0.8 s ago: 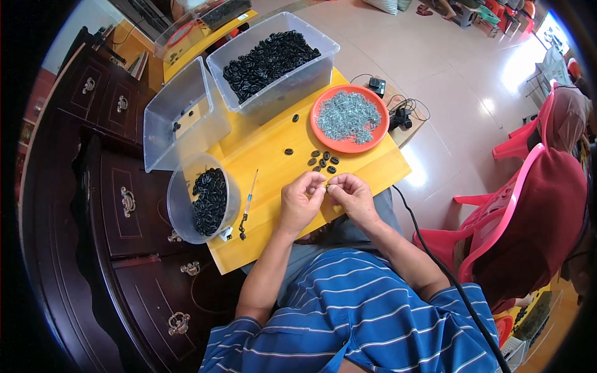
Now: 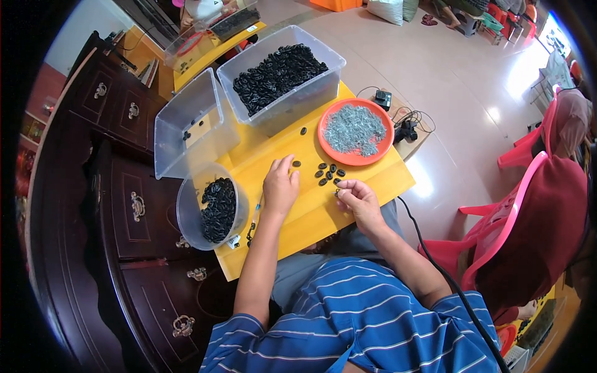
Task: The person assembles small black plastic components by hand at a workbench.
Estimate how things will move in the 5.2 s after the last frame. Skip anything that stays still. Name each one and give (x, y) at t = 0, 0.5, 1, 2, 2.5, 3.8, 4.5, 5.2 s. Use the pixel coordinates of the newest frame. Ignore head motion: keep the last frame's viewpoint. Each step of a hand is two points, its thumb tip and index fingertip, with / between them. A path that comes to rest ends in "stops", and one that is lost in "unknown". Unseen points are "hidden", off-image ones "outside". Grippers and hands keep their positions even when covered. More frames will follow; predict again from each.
black oval plastic piece: (297, 163) (298, 165) (321, 194) (323, 196) (323, 193) (328, 193) stops
left hand: (295, 172)/(293, 159) (297, 166)/(294, 160) (319, 198)/(322, 186) (324, 202)/(323, 190) (323, 201)/(322, 187) (329, 202)/(330, 187) stops

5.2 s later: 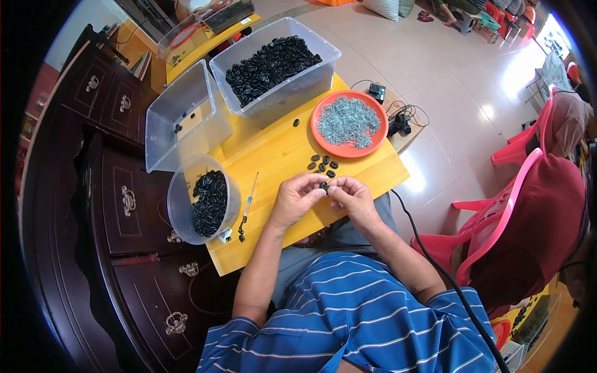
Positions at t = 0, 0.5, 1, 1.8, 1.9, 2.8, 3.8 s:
black oval plastic piece: (323, 186) (325, 188) (325, 189) (326, 188) (326, 188) (318, 189) (236, 202)
black oval plastic piece with metal insert: (327, 187) (328, 188) (326, 190) (327, 189) (327, 189) (320, 190) (237, 202)
left hand: (323, 193)/(326, 180) (325, 195)/(329, 183) (326, 200)/(329, 183) (326, 194)/(327, 180) (325, 193)/(327, 180) (320, 193)/(319, 184) (243, 205)/(235, 198)
right hand: (332, 188)/(330, 188) (333, 188)/(332, 187) (330, 191)/(327, 191) (333, 184)/(331, 186) (333, 184)/(330, 186) (328, 185)/(327, 189) (310, 203)/(310, 208)

